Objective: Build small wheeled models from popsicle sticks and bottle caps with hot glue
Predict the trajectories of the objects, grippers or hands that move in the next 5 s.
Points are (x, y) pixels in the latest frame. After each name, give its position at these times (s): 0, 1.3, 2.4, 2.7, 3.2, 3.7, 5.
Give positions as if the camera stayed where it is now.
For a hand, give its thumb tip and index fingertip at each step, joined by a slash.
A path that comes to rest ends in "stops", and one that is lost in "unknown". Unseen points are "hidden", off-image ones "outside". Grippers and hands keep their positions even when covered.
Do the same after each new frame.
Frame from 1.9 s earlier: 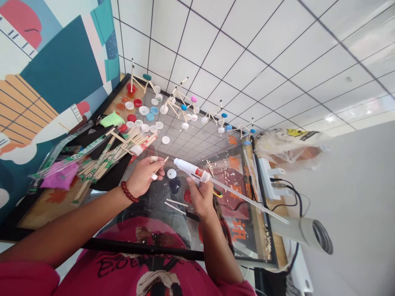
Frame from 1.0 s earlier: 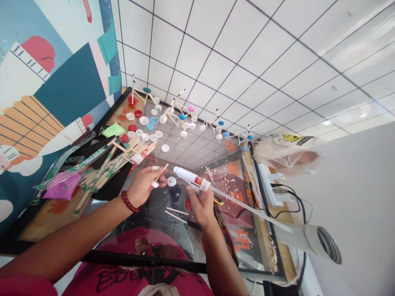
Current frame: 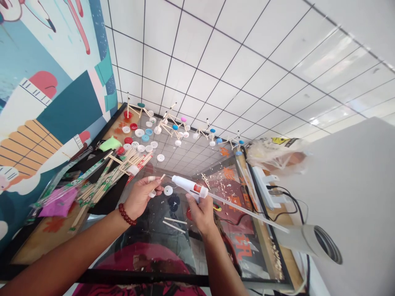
white hot glue gun: (191, 187) (199, 158) stops
wooden stick with white cap wheel: (156, 188) (161, 188) (195, 182) (202, 189) (196, 192) (184, 196) (183, 199)
left hand: (162, 180)/(161, 181) (162, 181)/(162, 181) (166, 186)/(164, 189) (170, 197)/(168, 178) (167, 193)/(168, 187) (167, 192)/(169, 187) (167, 196)/(170, 191)
right hand: (187, 194)/(185, 188) (199, 175)/(205, 166) (196, 190)/(199, 180) (208, 194)/(204, 185) (200, 198)/(198, 187) (183, 203)/(186, 189) (181, 200)/(179, 196)

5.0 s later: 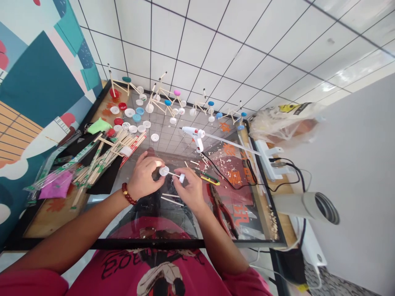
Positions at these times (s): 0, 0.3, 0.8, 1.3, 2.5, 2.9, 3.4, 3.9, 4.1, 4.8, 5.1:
left hand: (162, 174)/(165, 169) (163, 176)/(167, 170) (165, 176)/(168, 169) (166, 178)/(169, 171) (167, 179)/(168, 170) (164, 179)/(167, 171) (165, 179)/(166, 171) (165, 180)/(167, 168) (164, 180)/(167, 168) (164, 180)/(167, 160) (165, 179)/(167, 157)
right hand: (176, 177)/(173, 173) (178, 176)/(175, 175) (176, 177)/(173, 175) (174, 176)/(172, 176) (174, 177)/(170, 177) (171, 177)/(170, 173) (172, 178)/(170, 177) (173, 184)/(179, 164) (177, 183)/(179, 171) (185, 181)/(188, 174) (180, 193)/(181, 195)

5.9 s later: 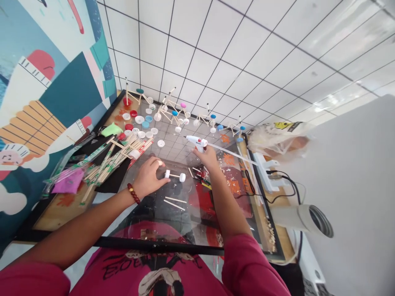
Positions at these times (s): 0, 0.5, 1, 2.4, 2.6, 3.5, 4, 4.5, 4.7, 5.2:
white hot glue gun: (198, 142) (198, 143) (198, 143) (198, 143) (198, 143) (198, 143) (198, 143) (199, 142) (197, 141) (193, 165)
wooden stick with white cap wheel: (179, 177) (180, 176) hidden hidden hidden (174, 178) (163, 178) stops
white bottle cap: (167, 173) (167, 173) (173, 174) (175, 172) (176, 171) (168, 172) (167, 170) (167, 170) (169, 169) (168, 165)
left hand: (169, 179)/(165, 168) (168, 183)/(168, 165) (172, 182)/(172, 167) (157, 160)/(161, 157) (156, 160)/(160, 164) (163, 165)/(161, 163) (157, 164)/(160, 159) (168, 172)/(165, 164) (167, 171)/(166, 167) (160, 164)/(164, 163)
right hand: (192, 149)/(195, 149) (185, 174)/(187, 164) (175, 176)/(171, 175) (179, 175)/(174, 176) (179, 175)/(175, 175) (177, 178)/(175, 174) (187, 173)/(188, 170) (194, 150)/(200, 147) (193, 145)/(194, 145) (191, 172)/(189, 167)

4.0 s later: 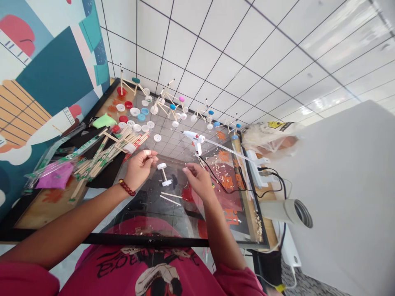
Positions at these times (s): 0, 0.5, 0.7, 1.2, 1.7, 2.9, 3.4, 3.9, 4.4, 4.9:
white hot glue gun: (196, 138) (196, 138) (195, 136) (191, 161) (189, 169) (184, 169) (185, 169) (186, 168) (189, 168) (202, 159)
left hand: (153, 159)/(157, 154) (164, 168)/(161, 160) (163, 167)/(162, 162) (156, 159)/(161, 158) (157, 160)/(161, 158) (157, 159)/(161, 159) (156, 159)/(161, 159) (156, 160)/(161, 158) (154, 160)/(161, 158) (154, 155)/(158, 157)
right hand: (184, 169)/(184, 166) (191, 146)/(197, 143) (190, 141)/(191, 141) (188, 168)/(185, 163) (187, 176)/(186, 172) (184, 175)/(184, 174) (185, 175)/(185, 174) (185, 175)/(185, 173) (188, 175)/(188, 171) (197, 166)/(196, 163)

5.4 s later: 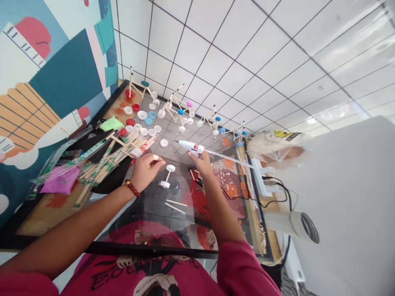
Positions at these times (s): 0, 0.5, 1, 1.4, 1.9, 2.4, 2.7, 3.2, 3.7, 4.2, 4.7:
short wooden stick: (177, 203) (177, 203) (186, 173) (179, 176) (178, 176) stops
left hand: (163, 161)/(162, 163) (161, 159)/(164, 160) (162, 160)/(164, 160) (162, 160)/(164, 160) (162, 160)/(164, 161) (163, 160)/(164, 161) (171, 181)/(170, 155) (166, 186)/(174, 155) (166, 187)/(175, 156) stops
right hand: (187, 152)/(187, 150) (190, 192)/(188, 192) (191, 182)/(188, 180) (184, 181)/(182, 179) (184, 180)/(181, 178) (183, 180)/(179, 178) (183, 180)/(180, 178) (182, 179)/(179, 177) (181, 180)/(180, 175) (185, 180)/(184, 176) (192, 177)/(191, 174)

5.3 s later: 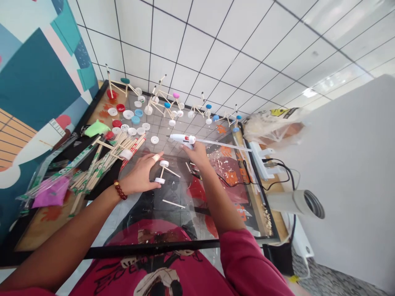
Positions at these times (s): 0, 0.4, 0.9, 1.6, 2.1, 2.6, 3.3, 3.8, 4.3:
white hot glue gun: (184, 140) (196, 166) (185, 180) (185, 179) (184, 178) (190, 179) (195, 171) (188, 137) (185, 140)
right hand: (182, 146)/(183, 143) (193, 173)/(191, 168) (186, 186)/(185, 184) (185, 185)/(185, 183) (185, 184)/(184, 182) (190, 186)/(189, 180) (192, 178)/(193, 172) (185, 144)/(185, 141) (188, 164)/(191, 159)

